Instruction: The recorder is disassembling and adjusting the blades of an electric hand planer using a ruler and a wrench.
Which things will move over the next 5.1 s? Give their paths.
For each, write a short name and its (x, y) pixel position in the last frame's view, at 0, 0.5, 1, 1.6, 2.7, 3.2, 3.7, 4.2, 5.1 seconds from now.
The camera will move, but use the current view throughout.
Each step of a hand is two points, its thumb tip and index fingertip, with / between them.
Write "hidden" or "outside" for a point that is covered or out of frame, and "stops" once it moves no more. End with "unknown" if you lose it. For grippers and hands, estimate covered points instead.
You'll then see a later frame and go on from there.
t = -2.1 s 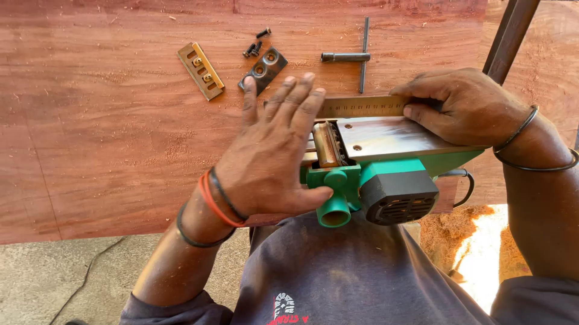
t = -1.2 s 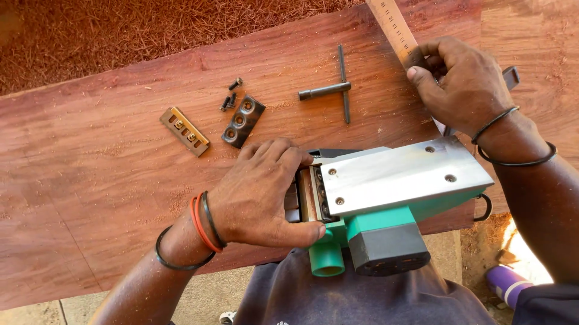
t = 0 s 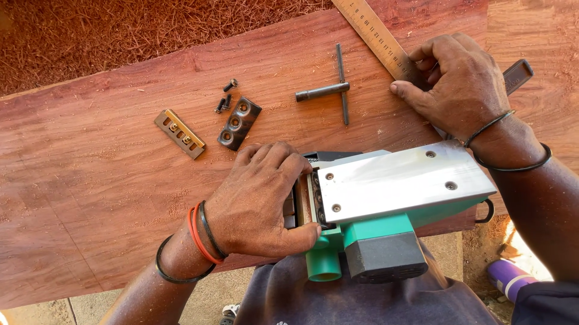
steel try square ruler with black handle: (403, 67) (408, 83) stops
green electric hand planer: (369, 203) (364, 203) (360, 202) (367, 203) (358, 210) (349, 213) (345, 219) (342, 221) (342, 223)
left hand: (311, 232)/(301, 170) (307, 232)/(298, 170) (308, 232)/(298, 175) (311, 268)/(316, 187) (304, 255)/(316, 220) (305, 255)/(309, 225) (302, 258)/(306, 225) (303, 260)/(299, 230) (304, 259)/(302, 228)
right hand: (396, 89)/(423, 68) (406, 106)/(424, 74) (369, 205)/(354, 173) (380, 207)/(364, 175) (356, 198)/(349, 178) (326, 227)/(321, 210) (327, 228)/(318, 212) (324, 225)/(316, 210) (320, 226)/(318, 212)

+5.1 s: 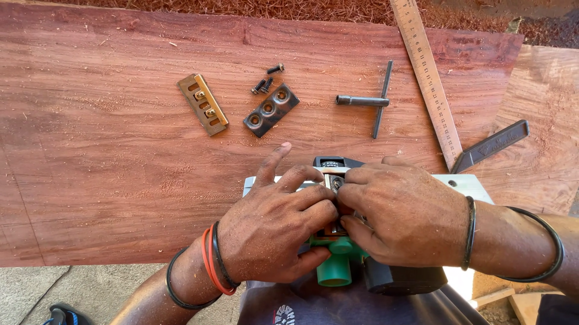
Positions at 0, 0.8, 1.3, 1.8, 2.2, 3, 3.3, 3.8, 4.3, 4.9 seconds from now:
green electric hand planer: (371, 225) (372, 225) (372, 226) (372, 224) (374, 226) (377, 220) (377, 217) (376, 211) (370, 217) (367, 222)
left hand: (324, 255)/(326, 223) (324, 255)/(326, 223) (322, 256)/(332, 219) (323, 254)/(330, 221) (326, 254)/(326, 219) (333, 262)/(326, 170) (339, 244)/(321, 174) (337, 234)/(328, 178) (335, 236)/(332, 178) (334, 235)/(320, 188)
right hand: (347, 224)/(344, 209) (349, 223)/(347, 208) (347, 226)/(348, 208) (349, 224)/(351, 207) (351, 228)/(352, 213) (376, 240)/(371, 165) (377, 243)/(367, 177) (373, 235)/(359, 181) (359, 197)/(350, 182) (346, 195)/(346, 183)

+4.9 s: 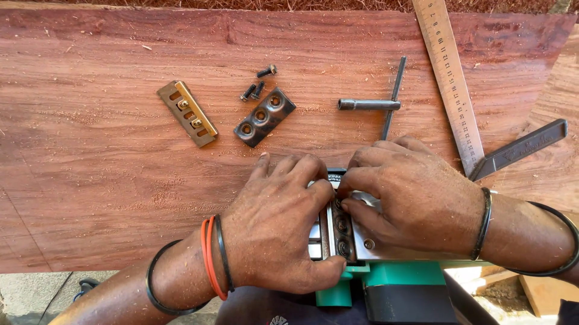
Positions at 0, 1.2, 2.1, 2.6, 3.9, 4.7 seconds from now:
right hand: (351, 212)/(351, 196) (353, 213)/(358, 205) (348, 208)/(352, 198) (344, 208)/(344, 194) (349, 207)/(359, 200) (413, 125)/(445, 107)

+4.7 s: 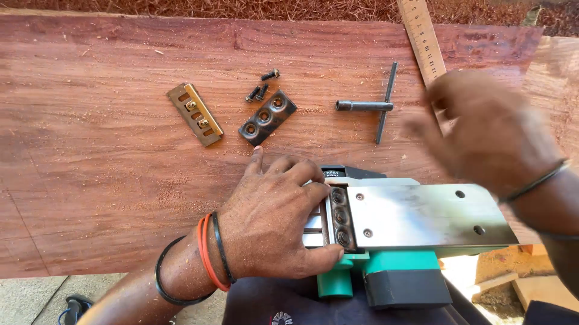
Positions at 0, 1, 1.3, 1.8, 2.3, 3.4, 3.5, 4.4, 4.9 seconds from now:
steel try square ruler with black handle: (432, 70) (423, 136) (416, 154) (408, 152) (406, 153) stops
green electric hand planer: (375, 233) (387, 241) (387, 241) (381, 241) (379, 239) stops
left hand: (334, 255)/(318, 199) (320, 262)/(352, 243) (336, 269)/(330, 245) (330, 261)/(334, 241) stops
right hand: (401, 127)/(428, 112) (439, 159)/(430, 123) (427, 173)/(403, 133) (423, 165)/(408, 142) stops

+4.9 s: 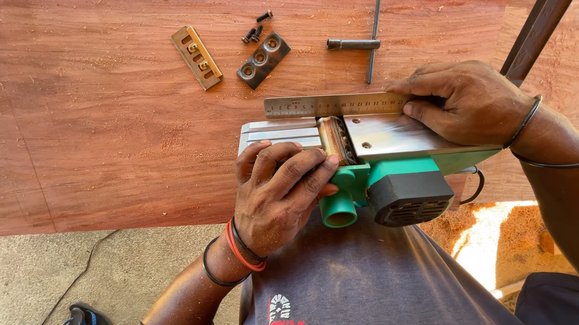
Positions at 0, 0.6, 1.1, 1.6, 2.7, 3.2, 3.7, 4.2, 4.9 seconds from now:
right hand: (411, 110)/(395, 93) (411, 109)/(395, 91) (410, 108)/(397, 91) (412, 108)/(399, 92) (411, 108)/(399, 94) (411, 108)/(398, 92) (411, 107)/(398, 89) (411, 108)/(397, 91) (423, 107)/(409, 85)

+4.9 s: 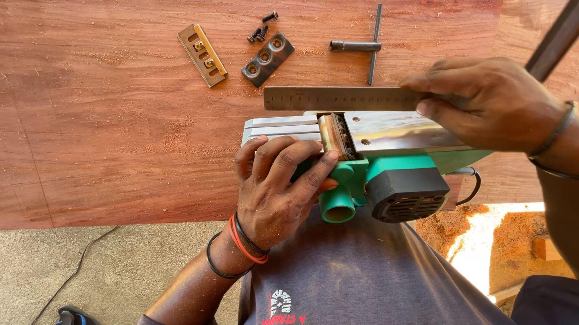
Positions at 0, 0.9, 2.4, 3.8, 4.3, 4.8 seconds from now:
steel try square ruler with black handle: (394, 98) (396, 132) (392, 131) stops
right hand: (421, 108)/(408, 87) (422, 139)/(404, 117) (413, 141)/(399, 116) stops

